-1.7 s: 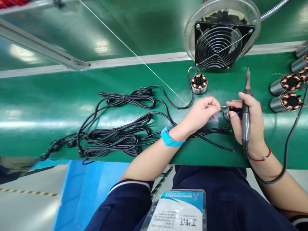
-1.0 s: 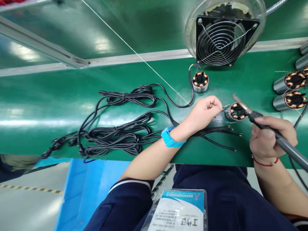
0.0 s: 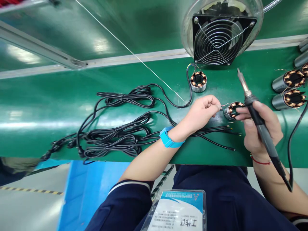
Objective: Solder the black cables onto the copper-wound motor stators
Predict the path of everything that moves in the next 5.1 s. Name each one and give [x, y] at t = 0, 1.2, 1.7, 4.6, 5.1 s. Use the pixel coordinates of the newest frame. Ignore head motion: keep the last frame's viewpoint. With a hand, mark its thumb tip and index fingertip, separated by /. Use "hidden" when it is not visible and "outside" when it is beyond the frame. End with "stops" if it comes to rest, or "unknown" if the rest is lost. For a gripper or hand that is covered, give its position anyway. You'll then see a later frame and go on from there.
soldering iron: [259, 122] [255, 114] [252, 113] hidden hidden
bunch of black power cables: [128, 98] [125, 99] [120, 100] [136, 100] [136, 100]
thin silver solder wire: [132, 53] [132, 53] [140, 44] [152, 60] [152, 62]
left hand: [218, 107]/[219, 110] [219, 107]/[219, 109] [222, 110]/[220, 114] [215, 110]/[216, 117] [215, 110]/[216, 116]
right hand: [244, 121]/[258, 103] [233, 116]/[247, 94] [227, 115]/[244, 91] unknown

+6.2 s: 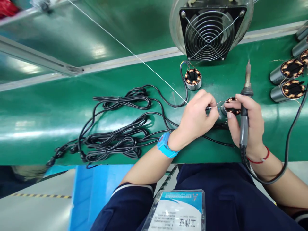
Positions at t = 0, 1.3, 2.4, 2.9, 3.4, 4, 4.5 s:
soldering iron: [245, 110] [250, 120] [264, 146] [257, 144] [259, 142] [258, 144] [259, 142]
bunch of black power cables: [124, 101] [112, 97] [128, 102] [131, 103] stops
thin silver solder wire: [132, 53] [118, 27] [140, 54] [149, 66] [150, 68] [153, 69] [154, 68]
left hand: [212, 107]/[214, 113] [213, 111]/[218, 114] [216, 109]/[220, 113] stops
right hand: [228, 115]/[236, 95] [231, 121]/[233, 101] [245, 143]/[249, 136] [241, 141]/[244, 135] [241, 140]/[246, 132] [243, 143]/[247, 134] [241, 137]/[249, 128]

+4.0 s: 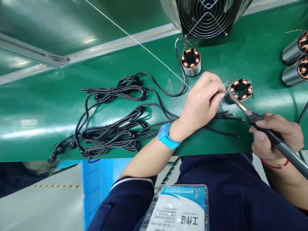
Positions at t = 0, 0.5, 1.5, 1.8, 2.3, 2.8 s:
soldering iron: [269, 133] [271, 130] [254, 92] [247, 90] [246, 97] [245, 98]
copper-wound motor stator: [239, 91] [239, 91] [237, 91] [234, 94] [234, 98] [235, 93]
bunch of black power cables: [117, 90] [117, 91] [108, 87] [107, 85] [106, 86] [98, 96]
thin silver solder wire: [141, 45] [142, 45] [111, 16] [65, 22] stops
left hand: [221, 92]/[223, 98] [220, 91]/[223, 98] [221, 94]/[224, 97] [221, 97]/[216, 99] [230, 94]/[224, 95] [228, 98]/[218, 100]
right hand: [250, 133]/[257, 122] [248, 126]/[259, 115] [233, 97]/[237, 73] [229, 100]/[232, 77] [228, 105]/[232, 80] [230, 99]/[233, 80]

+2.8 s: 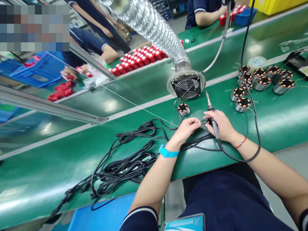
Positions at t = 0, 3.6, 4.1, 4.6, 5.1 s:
soldering iron: [214, 122] hidden hidden [225, 117] [220, 121]
copper-wound motor stator: [210, 121] [130, 73] [128, 75] [102, 96] [102, 96]
copper-wound motor stator: [184, 109] [141, 78] [139, 81] [107, 98] [107, 98]
bunch of black power cables: [137, 133] [140, 111] [100, 75] [89, 95] [89, 95]
coiled black power cable: [128, 164] [128, 164] [128, 164] [114, 166] [120, 161]
left hand: [204, 124]/[200, 126] [129, 130]/[128, 125] [89, 83]/[90, 86] [161, 135]/[159, 139] [209, 123]/[209, 129]

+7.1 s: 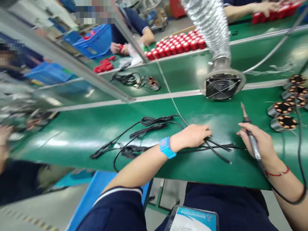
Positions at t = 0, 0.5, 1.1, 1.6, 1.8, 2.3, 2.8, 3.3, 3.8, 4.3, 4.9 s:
soldering iron: [251, 137] [286, 129] [251, 124] [240, 127] [235, 130] [231, 132] [233, 132] [238, 129] [237, 130] [247, 125] [246, 126]
copper-wound motor stator: [284, 123] [279, 124] [238, 125] [227, 128] [227, 130] [224, 134] [225, 133] [228, 130] [228, 130] [232, 127] [232, 126]
left hand: [203, 140]/[207, 137] [217, 142]/[216, 144] [212, 123]/[217, 123] [220, 129]/[219, 133] [215, 128]/[216, 131] [222, 127]/[218, 131] [219, 128]/[214, 132] [221, 137]/[218, 137] [225, 125]/[223, 133] [222, 130]/[220, 130] [223, 135]/[219, 133]
right hand: [240, 133]/[238, 125] [276, 128]/[278, 120] [233, 127]/[245, 113] [228, 133]/[233, 118] [222, 136]/[227, 120] [224, 139]/[221, 125] [224, 140]/[223, 123] [227, 137]/[229, 119] [225, 137]/[227, 120] [234, 134]/[237, 114] [235, 134]/[238, 115]

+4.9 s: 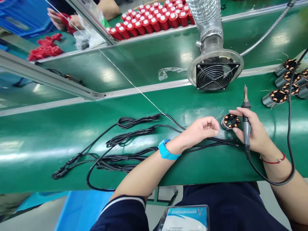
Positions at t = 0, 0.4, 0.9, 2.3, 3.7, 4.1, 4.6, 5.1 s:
soldering iron: [246, 121] [248, 121] [259, 126] [253, 132] [255, 137] [253, 137] [253, 135] [251, 131]
left hand: [222, 134]/[217, 131] [225, 144]/[219, 140] [219, 134]/[218, 136] [228, 134]/[216, 145] [213, 120]/[212, 123] [213, 120]/[213, 122] [214, 119]/[213, 122] [214, 118]/[214, 120]
right hand: [233, 129]/[237, 109] [234, 128]/[238, 108] [242, 127]/[248, 110] [233, 137]/[242, 118] [242, 136]/[244, 131] [242, 136]/[243, 132] [241, 135]/[243, 129] [236, 130]/[244, 111]

